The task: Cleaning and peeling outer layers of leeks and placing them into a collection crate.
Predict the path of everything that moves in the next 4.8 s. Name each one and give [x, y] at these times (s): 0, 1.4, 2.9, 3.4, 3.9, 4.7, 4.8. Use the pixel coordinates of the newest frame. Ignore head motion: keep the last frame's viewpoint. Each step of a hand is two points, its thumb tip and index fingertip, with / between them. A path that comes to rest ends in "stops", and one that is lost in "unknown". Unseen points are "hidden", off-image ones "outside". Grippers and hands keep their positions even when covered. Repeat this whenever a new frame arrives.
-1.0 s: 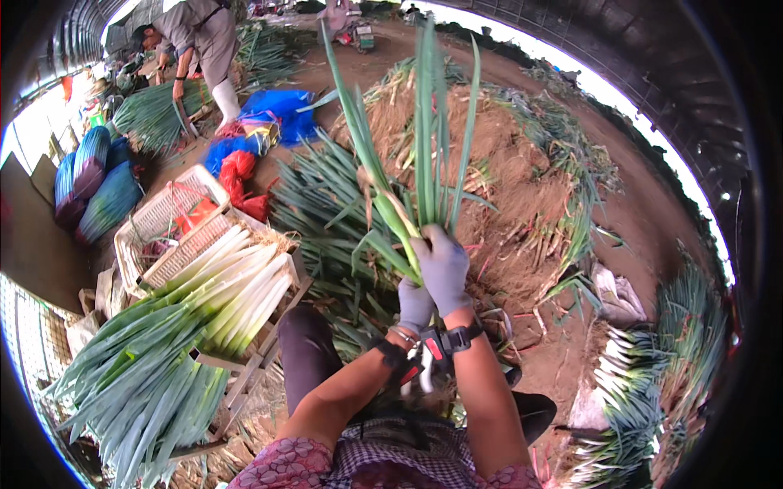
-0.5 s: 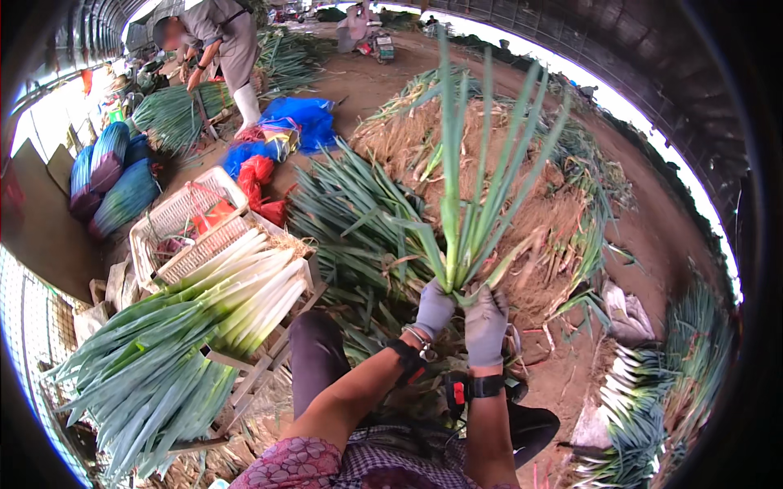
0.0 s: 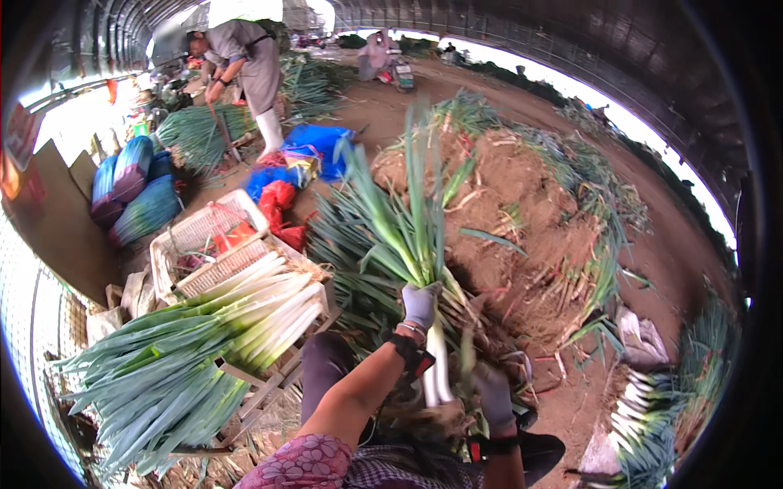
bunch of leeks: [422, 263] [158, 200] [191, 316] [197, 313] [190, 317] stops
left hand: [434, 281]/[432, 278] [157, 197]/[160, 180] [204, 305]/[201, 306] [209, 300]/[208, 302] [212, 294]/[210, 294] [409, 332]/[411, 326] [417, 337]/[417, 334]
right hand: [463, 373]/[462, 380] [479, 304]/[469, 289] [409, 371]/[407, 359] [413, 382]/[412, 369] [411, 387]/[404, 374] [431, 378]/[428, 370] [434, 373]/[430, 365]

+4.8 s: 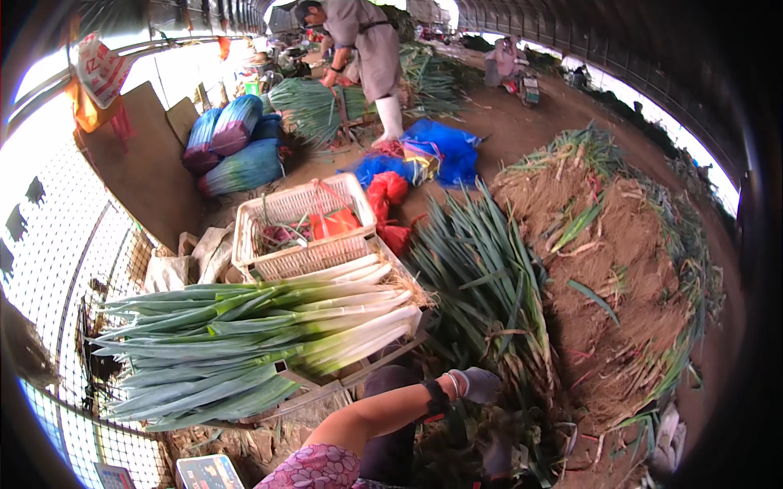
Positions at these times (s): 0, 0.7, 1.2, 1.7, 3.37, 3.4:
leek with long green leaves: hidden [518, 301] [529, 301] [514, 318] [466, 287] [476, 289]
dry brown leek skin: hidden hidden hidden hidden [505, 372] [529, 399]
left hand: [490, 398]/[490, 392] [475, 411]/[480, 409] [478, 410]/[492, 399] [514, 332]/[521, 335] [474, 301]/[488, 302] [478, 303]/[492, 303]
right hand: [487, 431]/[487, 420] [528, 379]/[540, 374] [516, 387]/[511, 391] [496, 459]/[497, 456] [477, 433]/[488, 425] [484, 443]/[495, 435]

